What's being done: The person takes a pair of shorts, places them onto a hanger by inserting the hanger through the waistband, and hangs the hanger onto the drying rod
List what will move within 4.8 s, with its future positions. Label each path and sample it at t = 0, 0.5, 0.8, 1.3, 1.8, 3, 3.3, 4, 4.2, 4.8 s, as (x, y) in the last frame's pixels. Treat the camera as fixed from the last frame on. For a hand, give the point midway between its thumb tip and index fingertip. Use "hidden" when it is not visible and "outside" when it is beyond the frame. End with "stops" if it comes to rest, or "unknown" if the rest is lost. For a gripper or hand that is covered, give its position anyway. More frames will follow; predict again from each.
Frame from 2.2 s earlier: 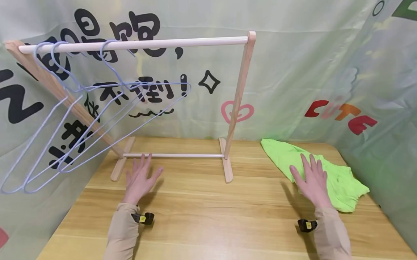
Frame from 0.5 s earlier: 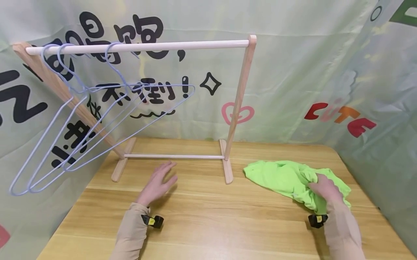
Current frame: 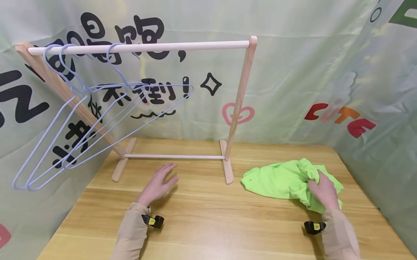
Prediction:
neon green shorts: (292, 183) (283, 182) (279, 181) (252, 186) (221, 196) (212, 192) (213, 194) (215, 194) (217, 193) (222, 173)
left hand: (179, 172) (179, 172) (180, 172) (187, 174) (212, 179) (182, 178) (199, 173) (206, 174) (204, 176) (196, 139)
right hand: (316, 174) (317, 174) (312, 171) (279, 169) (242, 174) (255, 172) (252, 174) (254, 181) (258, 178) (275, 162)

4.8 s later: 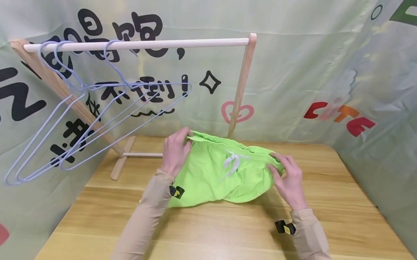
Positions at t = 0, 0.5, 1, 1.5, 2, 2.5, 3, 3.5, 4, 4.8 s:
neon green shorts: (220, 172) (228, 166) (225, 187) stops
light blue wire hanger: (128, 103) (128, 103) (128, 103) (128, 103) (128, 103) (128, 103) (146, 102) (146, 104) (142, 102) (146, 98)
left hand: (194, 138) (193, 136) (181, 174) (184, 186) (170, 155) (102, 144) (104, 143) (117, 147) (112, 148) (116, 147)
right hand: (274, 161) (289, 158) (263, 169) (261, 169) (263, 171) (265, 173) (267, 173) (266, 171) (268, 168) (266, 167)

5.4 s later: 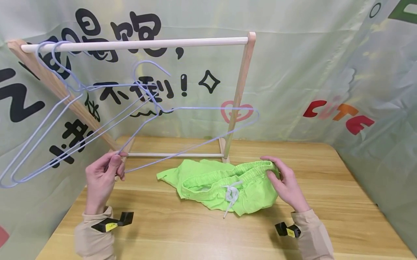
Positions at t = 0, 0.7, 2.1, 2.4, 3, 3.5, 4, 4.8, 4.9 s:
light blue wire hanger: (171, 130) (192, 154) (198, 161) (203, 162) (214, 164) (222, 165) (228, 167) (233, 168) (233, 168)
left hand: (125, 157) (138, 165) (141, 168) (149, 168) (162, 167) (173, 166) (180, 167) (185, 169) (186, 169)
right hand: (268, 165) (269, 165) (268, 168) (267, 168) (264, 170) stops

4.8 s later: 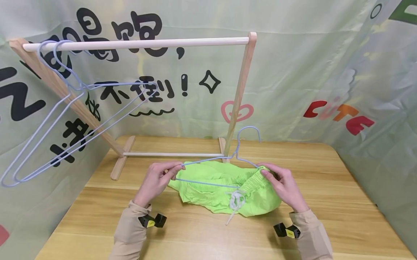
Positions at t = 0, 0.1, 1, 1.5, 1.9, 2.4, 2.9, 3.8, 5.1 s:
neon green shorts: (227, 188) (227, 189) (229, 190) (229, 191) (229, 190) (230, 192) (230, 194) (231, 195) (235, 192)
light blue wire hanger: (233, 168) (233, 168) (237, 170) (241, 166) (243, 164) (248, 162) (253, 166) (256, 154) (263, 153)
left hand: (185, 169) (186, 168) (190, 169) (189, 164) (200, 185) (183, 180) (172, 167) (225, 217) (198, 184)
right hand: (263, 170) (263, 170) (263, 170) (266, 169) (268, 168) (272, 168) (276, 167) (279, 163) (287, 162)

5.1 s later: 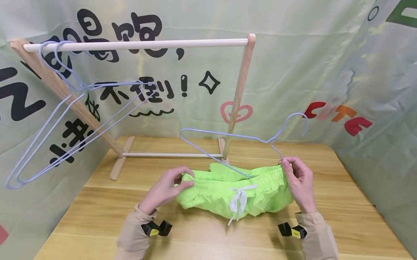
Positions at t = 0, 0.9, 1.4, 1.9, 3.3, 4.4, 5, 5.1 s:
light blue wire hanger: (263, 154) (256, 162) (256, 164) (257, 165) (255, 167) (245, 176) (243, 174) (243, 173)
left hand: (197, 184) (177, 176) (176, 177) (176, 178) (182, 185) (200, 177) stops
right hand: (286, 163) (280, 169) (282, 170) (284, 172) (276, 167) (263, 171) (264, 169) (266, 168)

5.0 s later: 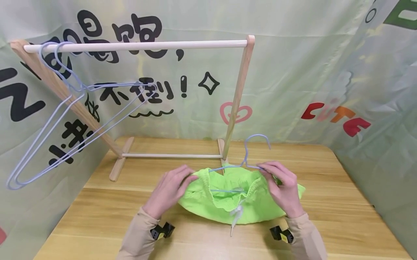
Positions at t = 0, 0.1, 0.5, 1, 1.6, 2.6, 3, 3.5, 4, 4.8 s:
neon green shorts: (235, 199) (235, 197) (228, 192) (227, 187) (227, 186) (217, 178) (200, 163) (178, 163) (169, 160) (172, 153)
light blue wire hanger: (242, 174) (242, 173) (231, 163) (227, 158) (229, 156) (214, 148) (187, 128) (168, 121) (147, 117) (158, 110)
left hand: (200, 178) (198, 176) (184, 167) (176, 163) (178, 167) (157, 165) (132, 157) (107, 157) (82, 159) (102, 156)
right hand: (264, 170) (265, 168) (276, 166) (288, 165) (297, 162) (303, 153) (299, 154) (293, 157) (289, 158) (288, 158)

